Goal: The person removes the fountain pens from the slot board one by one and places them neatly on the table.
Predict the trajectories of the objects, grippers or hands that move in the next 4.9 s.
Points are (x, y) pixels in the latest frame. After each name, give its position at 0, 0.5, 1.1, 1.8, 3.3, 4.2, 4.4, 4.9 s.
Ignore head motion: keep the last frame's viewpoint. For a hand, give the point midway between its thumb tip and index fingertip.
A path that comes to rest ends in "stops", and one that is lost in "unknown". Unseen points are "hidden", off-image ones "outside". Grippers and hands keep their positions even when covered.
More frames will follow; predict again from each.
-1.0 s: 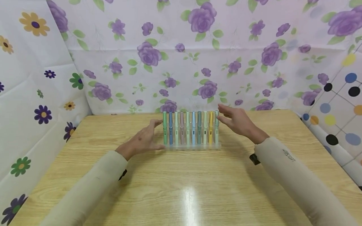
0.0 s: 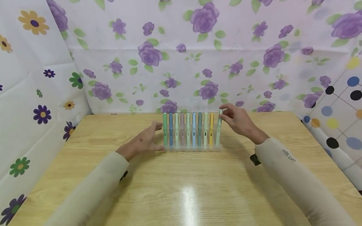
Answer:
mint green fountain pen: (219, 128) (227, 127) (230, 135) (234, 143) stops
right hand: (217, 113) (224, 111) (225, 118) (227, 127) (228, 132) (213, 112) (210, 114) (209, 116)

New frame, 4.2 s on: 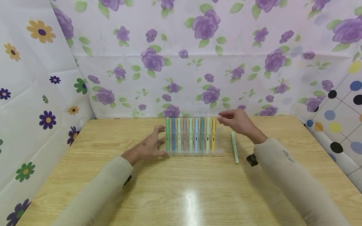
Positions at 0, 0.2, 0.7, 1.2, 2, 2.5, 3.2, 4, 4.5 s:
yellow fountain pen: (214, 134) (214, 134) (214, 134) (221, 131) (237, 138) (242, 142) (241, 148) stops
right hand: (215, 116) (212, 118) (211, 120) (218, 114) (232, 120) (237, 125) (235, 132) stops

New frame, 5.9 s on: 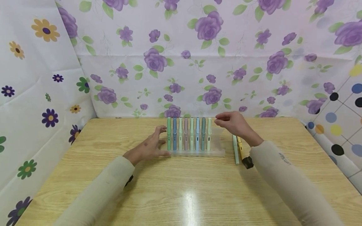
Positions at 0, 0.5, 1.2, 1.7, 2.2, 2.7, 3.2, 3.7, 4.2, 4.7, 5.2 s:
pale cream fountain pen: (209, 135) (209, 135) (216, 130) (226, 130) (236, 132) (245, 138) (247, 145) (246, 147) stops
right hand: (213, 119) (206, 120) (214, 113) (224, 113) (231, 116) (237, 121) (240, 128) (239, 132) (238, 135) (239, 135) (240, 127)

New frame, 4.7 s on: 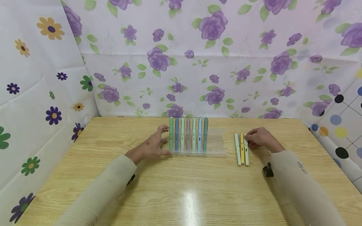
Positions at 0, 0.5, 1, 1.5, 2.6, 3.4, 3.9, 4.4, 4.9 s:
dark teal fountain pen: (205, 135) (205, 135) (205, 135) (205, 135) (206, 135) (211, 133) (224, 134) (238, 134) (248, 141)
right hand: (241, 136) (242, 128) (229, 121) (215, 120) (204, 121) (213, 117) (223, 116) (234, 117) (243, 121)

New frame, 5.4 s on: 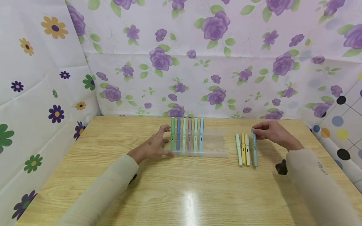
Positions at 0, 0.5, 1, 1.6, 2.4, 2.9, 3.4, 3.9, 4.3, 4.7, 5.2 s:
light blue fountain pen: (201, 135) (201, 135) (201, 135) (201, 135) (201, 135) (201, 135) (201, 135) (201, 135) (201, 135) (201, 135) (209, 131)
right hand: (248, 129) (247, 133) (248, 136) (245, 136) (239, 123) (225, 119) (214, 119) (205, 120) (199, 120) (197, 122) (208, 115)

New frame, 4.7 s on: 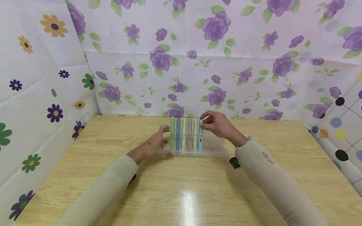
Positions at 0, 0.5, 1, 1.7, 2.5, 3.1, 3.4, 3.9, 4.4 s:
light blue fountain pen: (201, 135) (209, 131) (221, 129) (241, 129) (256, 135) (259, 145) (258, 149) (257, 153) (256, 153)
right hand: (197, 122) (208, 115) (218, 112) (234, 111) (247, 117) (251, 128) (251, 132) (250, 137) (250, 138)

